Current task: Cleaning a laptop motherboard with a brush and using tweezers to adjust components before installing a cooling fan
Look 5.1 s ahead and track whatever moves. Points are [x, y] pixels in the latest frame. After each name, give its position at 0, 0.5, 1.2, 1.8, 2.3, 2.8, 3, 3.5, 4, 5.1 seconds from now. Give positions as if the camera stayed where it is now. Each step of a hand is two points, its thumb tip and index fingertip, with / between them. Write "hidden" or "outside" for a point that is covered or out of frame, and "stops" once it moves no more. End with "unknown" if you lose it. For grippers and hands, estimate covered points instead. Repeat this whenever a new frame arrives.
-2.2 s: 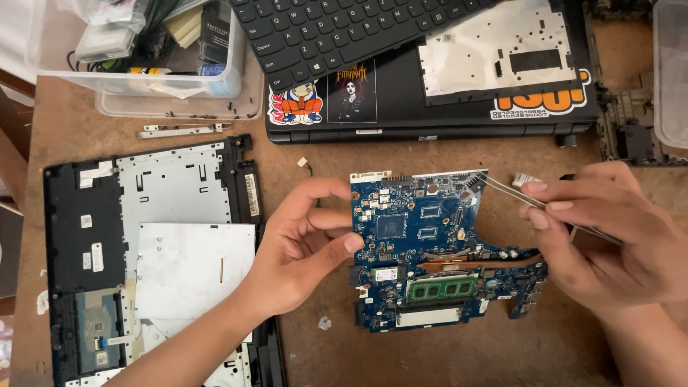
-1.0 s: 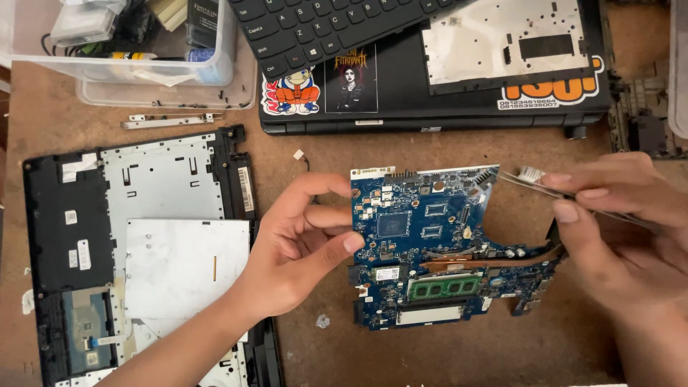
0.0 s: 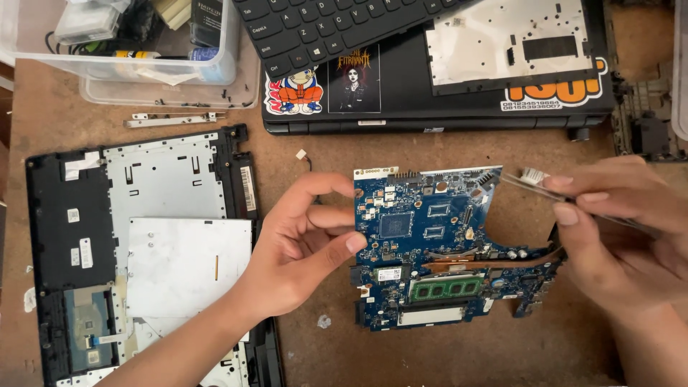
metal tweezers: [576, 202] [559, 204] [557, 208] [560, 207] [555, 222] [546, 229] [551, 236] [548, 255] [546, 252] [542, 236]
left hand: [362, 240]/[357, 200] [364, 241]/[358, 201] [361, 238]/[354, 198] [360, 238]/[357, 197] [360, 237]/[355, 199] [357, 243]/[354, 203] [357, 246]/[355, 208] [363, 259]/[356, 216] [363, 257]/[357, 216] [363, 250]/[356, 212]
right hand: [559, 201]/[586, 205] [546, 203]/[572, 215] [550, 210]/[575, 221] [555, 212]/[582, 213] [543, 230]/[574, 220] [533, 228]/[569, 220] [533, 230]/[577, 222] [518, 237]/[562, 218] [519, 233]/[555, 220] [513, 230]/[546, 224]

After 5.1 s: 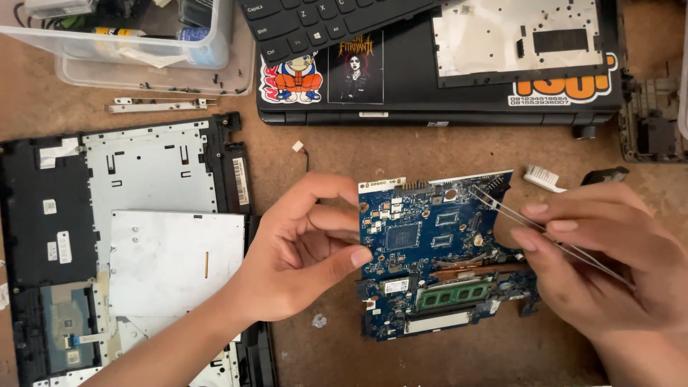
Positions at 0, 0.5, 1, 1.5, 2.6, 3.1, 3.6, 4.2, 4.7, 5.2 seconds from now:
blue laptop motherboard: [446, 256] [446, 255] [446, 256] [445, 256] [453, 271] [458, 279] [457, 277] [450, 265] stops
metal tweezers: [552, 239] [547, 233] [546, 230] [545, 230] [531, 228] [539, 218] [556, 228] [584, 213] [580, 208] [549, 214]
left hand: [366, 252]/[359, 211] [366, 254]/[360, 209] [367, 253]/[362, 207] [367, 253]/[361, 207] [368, 252]/[362, 207] [370, 257]/[361, 210] [370, 252]/[362, 204] [364, 239]/[359, 189] [366, 236]/[360, 191] [367, 240]/[360, 195]
right hand: [521, 232]/[557, 226] [516, 227]/[550, 226] [520, 219]/[555, 231] [517, 223]/[550, 236] [492, 218]/[524, 214] [497, 211]/[527, 210] [504, 225]/[532, 219] [537, 208]/[568, 206] [545, 208]/[569, 193] [519, 201]/[530, 194]

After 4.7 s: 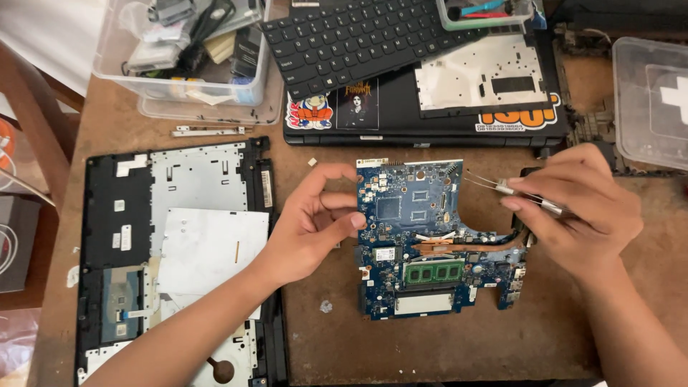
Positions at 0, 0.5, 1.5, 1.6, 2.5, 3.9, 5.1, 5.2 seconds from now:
blue laptop motherboard: [427, 236] [426, 232] [424, 230] [423, 229] [410, 243] [416, 249] stops
metal tweezers: [523, 196] [501, 201] [586, 176] [605, 153] [512, 175] [492, 212] [480, 207] [482, 208]
right hand: [499, 198]/[515, 185] [479, 193]/[486, 187] [571, 173]/[572, 171] [602, 154]/[598, 146] [488, 175]/[495, 182] [471, 207]/[478, 201] [464, 201]/[472, 197] [465, 201]/[475, 199]

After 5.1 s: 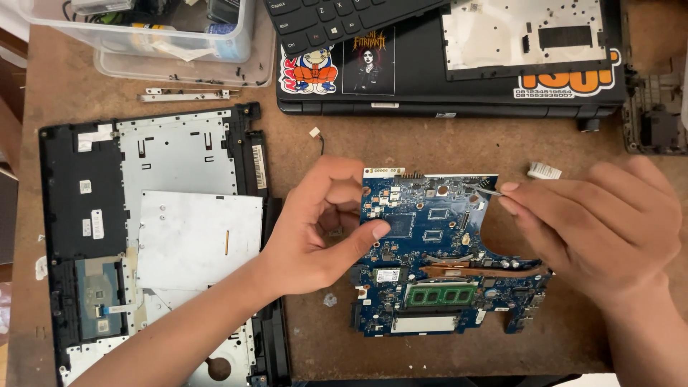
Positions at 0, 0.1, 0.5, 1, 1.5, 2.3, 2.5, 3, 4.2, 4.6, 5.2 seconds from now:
metal tweezers: [521, 202] [523, 202] [525, 201] [525, 202] [531, 203] [525, 199] [534, 206] [466, 217] [466, 214] [467, 213] [496, 216]
right hand: [501, 194]/[511, 189] [501, 193]/[514, 190] [498, 195]/[511, 190] [500, 197]/[513, 188] [510, 198]/[521, 187] [506, 193]/[515, 188] [519, 205]/[527, 187] [459, 221]/[463, 209] [461, 218]/[468, 209] [463, 216]/[468, 208] [485, 209]/[488, 196]

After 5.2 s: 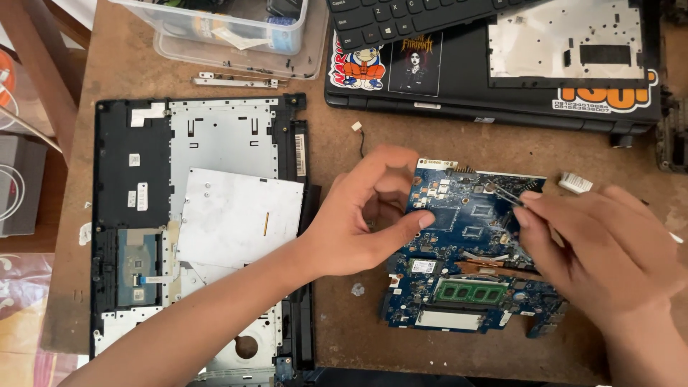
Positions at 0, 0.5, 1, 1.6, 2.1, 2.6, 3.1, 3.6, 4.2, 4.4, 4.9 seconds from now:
metal tweezers: [537, 216] [457, 209] [459, 206] [464, 197] [468, 190] [543, 205] [562, 206] [611, 192] [667, 177] [629, 203] [627, 214]
left hand: [432, 218]/[422, 173] [428, 217]/[417, 177] [431, 218]/[420, 177] [429, 219]/[420, 171] [429, 218]/[418, 174] [430, 218]/[420, 178] [429, 218]/[420, 171] [427, 204]/[414, 176] stops
right hand: [527, 209]/[531, 197] [452, 211]/[455, 201] [454, 211]/[458, 198] [458, 196]/[465, 188] [463, 186]/[470, 182] [515, 173]/[526, 224] [526, 188]/[531, 183] outside [677, 182]/[683, 220] [633, 186]/[671, 230] [620, 200]/[676, 235]

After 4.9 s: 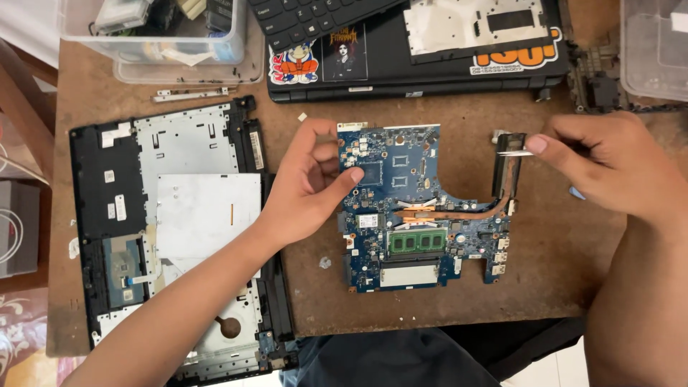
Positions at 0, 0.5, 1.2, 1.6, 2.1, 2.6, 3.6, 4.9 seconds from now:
metal tweezers: [543, 152] [503, 195] [469, 199] [473, 194] [521, 103] [528, 105] [521, 119] [548, 192]
left hand: [359, 170]/[346, 148] [362, 170]/[347, 147] [361, 167]/[346, 143] [360, 167]/[342, 148] [363, 169]/[356, 140] [332, 152]/[341, 130] [347, 169]/[354, 151] [373, 204]/[355, 139]
right hand: [534, 140]/[585, 163] [473, 208]/[497, 206] [453, 204]/[489, 205] [455, 196]/[489, 206] [494, 130]/[534, 138] [493, 145]/[538, 144] [504, 149]/[518, 158] [536, 181]/[556, 161]

